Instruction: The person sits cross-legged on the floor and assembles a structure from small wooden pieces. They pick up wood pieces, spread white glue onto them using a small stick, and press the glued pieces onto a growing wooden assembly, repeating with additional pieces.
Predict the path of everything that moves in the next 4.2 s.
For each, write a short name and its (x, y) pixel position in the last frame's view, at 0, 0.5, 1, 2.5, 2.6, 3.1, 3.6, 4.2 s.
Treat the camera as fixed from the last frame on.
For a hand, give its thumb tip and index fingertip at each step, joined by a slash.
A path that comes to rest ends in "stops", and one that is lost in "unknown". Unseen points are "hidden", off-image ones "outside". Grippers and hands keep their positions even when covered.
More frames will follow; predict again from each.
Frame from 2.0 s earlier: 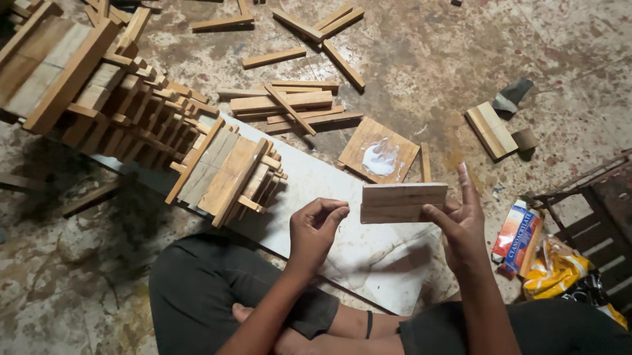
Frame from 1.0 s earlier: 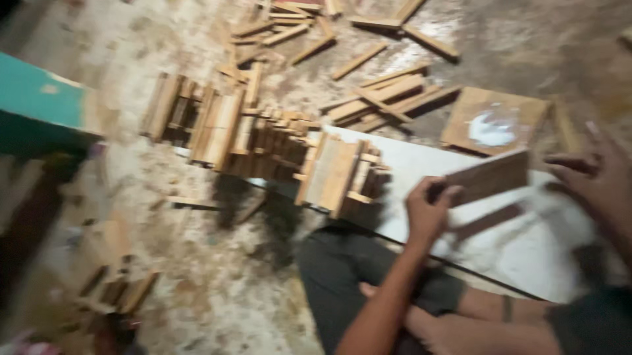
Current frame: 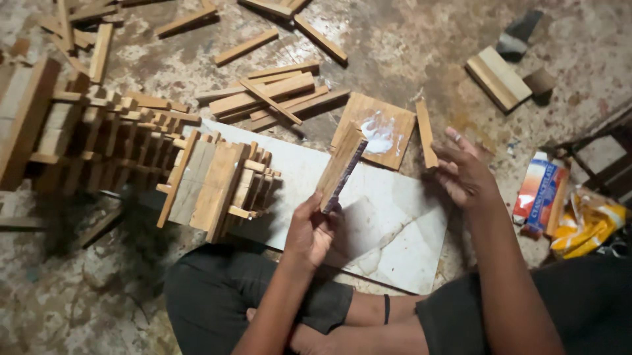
flat rectangular wooden panel: (342, 169) (360, 186) (356, 199) (371, 213) stops
thin wooden stick: (426, 133) (432, 141) (428, 141) (442, 142) (440, 142) (437, 135) (370, 139) (373, 199)
thin wooden stick: (270, 101) (270, 101) (270, 101) (270, 101) (270, 101) (269, 99) (353, 146) (367, 201)
left hand: (317, 193)/(327, 191) (333, 202)/(328, 199) (325, 194)/(324, 195) (351, 164)/(341, 151) (326, 131)/(312, 125) (290, 106)/(265, 100) (353, 168)/(347, 159) (361, 214)/(362, 204)
right hand: (436, 149)/(452, 127) (436, 157)/(472, 119) (431, 155)/(467, 119) (441, 156)/(476, 125) (438, 159)/(473, 125) (435, 149)/(471, 118) (375, 167)/(403, 111) (376, 228)/(409, 170)

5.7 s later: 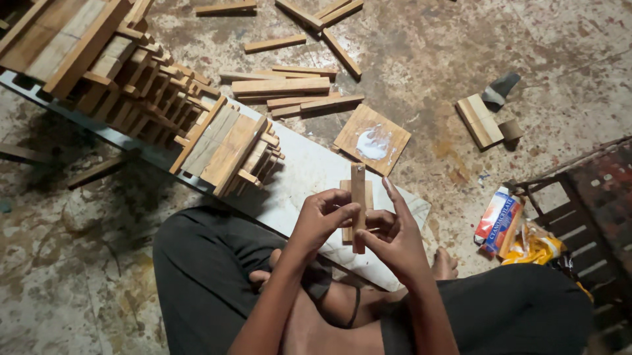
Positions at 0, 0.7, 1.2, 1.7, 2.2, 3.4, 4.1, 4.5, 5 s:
thin wooden stick: (360, 209) (356, 210) (361, 209) (385, 214) (381, 217) (386, 213) (384, 220) stops
thin wooden stick: (355, 209) (351, 209) (346, 208) (316, 213) (317, 217) (326, 209) (326, 227) stops
left hand: (356, 207)/(357, 203) (352, 205)/(353, 206) (344, 201)/(350, 200) (315, 206)/(310, 198) (315, 207)/(312, 201) (323, 200)/(319, 194) (346, 179)/(335, 150) stops
right hand: (360, 233)/(385, 180) (359, 235)/(378, 187) (365, 220)/(383, 183) (392, 218)/(408, 193) (381, 218)/(406, 188) (393, 215)/(403, 197) (360, 164)/(372, 132) (360, 167)/(370, 137) (387, 143)/(373, 144)

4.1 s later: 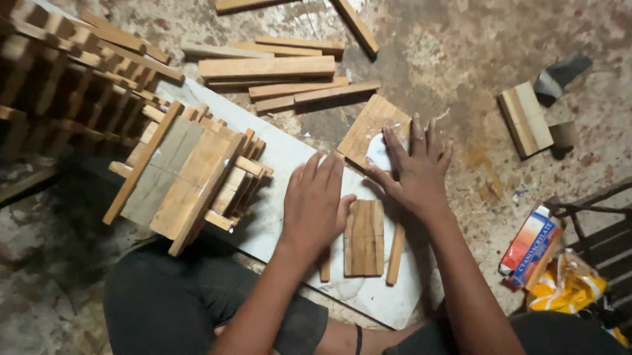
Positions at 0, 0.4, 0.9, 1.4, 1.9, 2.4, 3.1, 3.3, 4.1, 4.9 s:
thin wooden stick: (325, 258) (325, 258) (325, 258) (324, 235) (325, 225) (349, 266) (375, 270) (380, 276) (378, 267) (375, 264)
left hand: (351, 198)/(339, 161) (357, 194)/(345, 157) (356, 195)/(343, 153) (332, 263)/(301, 250) (314, 245)/(307, 244) (336, 269)/(326, 258) (339, 291)/(329, 279) (339, 294)/(330, 282) (338, 292)/(326, 279) (334, 290)/(323, 279)
right hand: (369, 171)/(386, 128) (369, 176)/(383, 136) (409, 155)/(388, 150) (449, 241)/(374, 247) (437, 271)/(366, 273) (441, 297)/(364, 271) (450, 284)/(418, 228) (449, 274)/(420, 226) (400, 279)/(415, 226) (351, 317)/(360, 261)

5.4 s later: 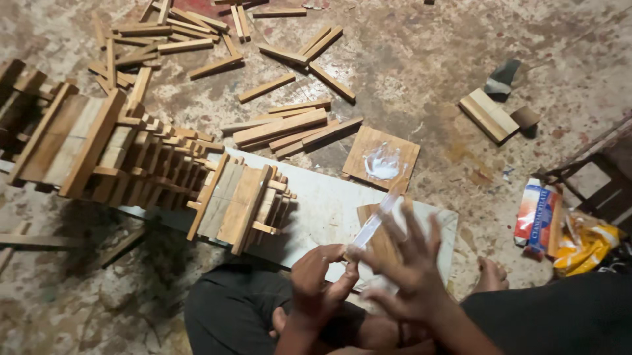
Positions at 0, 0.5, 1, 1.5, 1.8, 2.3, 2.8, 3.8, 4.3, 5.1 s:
thin wooden stick: (375, 220) (370, 221) (372, 220) (367, 220) (369, 222) (371, 219) (380, 222) (394, 231) (412, 300) (365, 273)
left hand: (354, 263)/(345, 253) (350, 256)/(342, 251) (348, 257)/(339, 251) (341, 253)/(337, 251) (338, 250)/(337, 254) (344, 250)/(341, 251) (351, 255)/(348, 256) (341, 251)/(357, 244) (388, 275)/(408, 284) (352, 261)/(369, 256)
right hand: (365, 284)/(362, 241) (368, 279)/(364, 237) (372, 272)/(373, 226) (390, 248)/(413, 190) (389, 246)/(412, 187) (371, 277)/(362, 226) (385, 255)/(395, 202) (442, 209)/(458, 169) (435, 261)/(405, 189) (408, 275)/(390, 251)

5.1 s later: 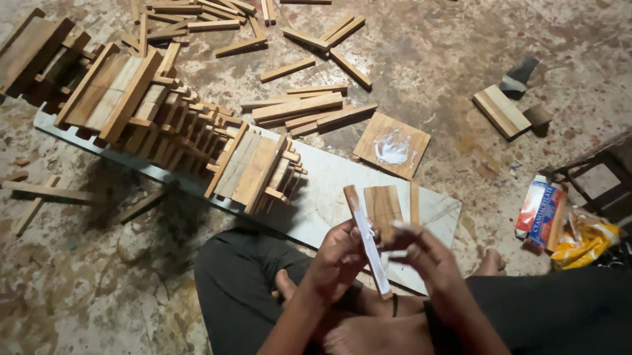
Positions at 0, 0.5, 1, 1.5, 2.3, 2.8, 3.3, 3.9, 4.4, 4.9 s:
thin wooden stick: (367, 242) (360, 230) (363, 238) (375, 226) (397, 209) (391, 212) (386, 215) (392, 202) (396, 208) (377, 227)
left hand: (357, 228)/(373, 227) (351, 227)/(361, 220) (291, 215)/(335, 207) (357, 253)/(329, 203) (337, 228)/(311, 185) (353, 232)/(314, 183) (339, 216)/(348, 190) (329, 240)/(354, 215) (347, 241)/(346, 193) (318, 232)/(329, 191)
right hand: (408, 247)/(393, 227) (391, 272)/(396, 229) (400, 265)/(418, 223) (406, 255)/(423, 215) (425, 241)/(437, 212) (414, 242)/(429, 211) (406, 243)/(425, 209) (421, 233)/(432, 208) (427, 242)/(449, 202) (412, 257)/(430, 211)

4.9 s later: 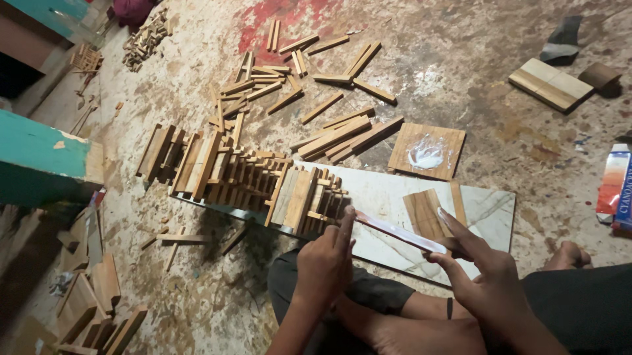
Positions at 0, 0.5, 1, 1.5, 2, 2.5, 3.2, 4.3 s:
thin wooden stick: (399, 233) (408, 224) (416, 238) (409, 238) (422, 235) (436, 256) (428, 278) (405, 265)
left hand: (350, 244)/(348, 208) (339, 235)/(343, 221) (373, 242)/(376, 228) (367, 242)/(367, 232) (360, 243)/(374, 232) (406, 266)/(417, 263) (417, 280)/(429, 282) (391, 265)/(417, 269)
right hand: (439, 257)/(446, 210) (451, 246)/(464, 197) (466, 249)/(460, 204) (460, 247)/(464, 199) (473, 237)/(483, 188) (469, 245)/(468, 195) (455, 248)/(453, 204) (448, 254)/(411, 223)

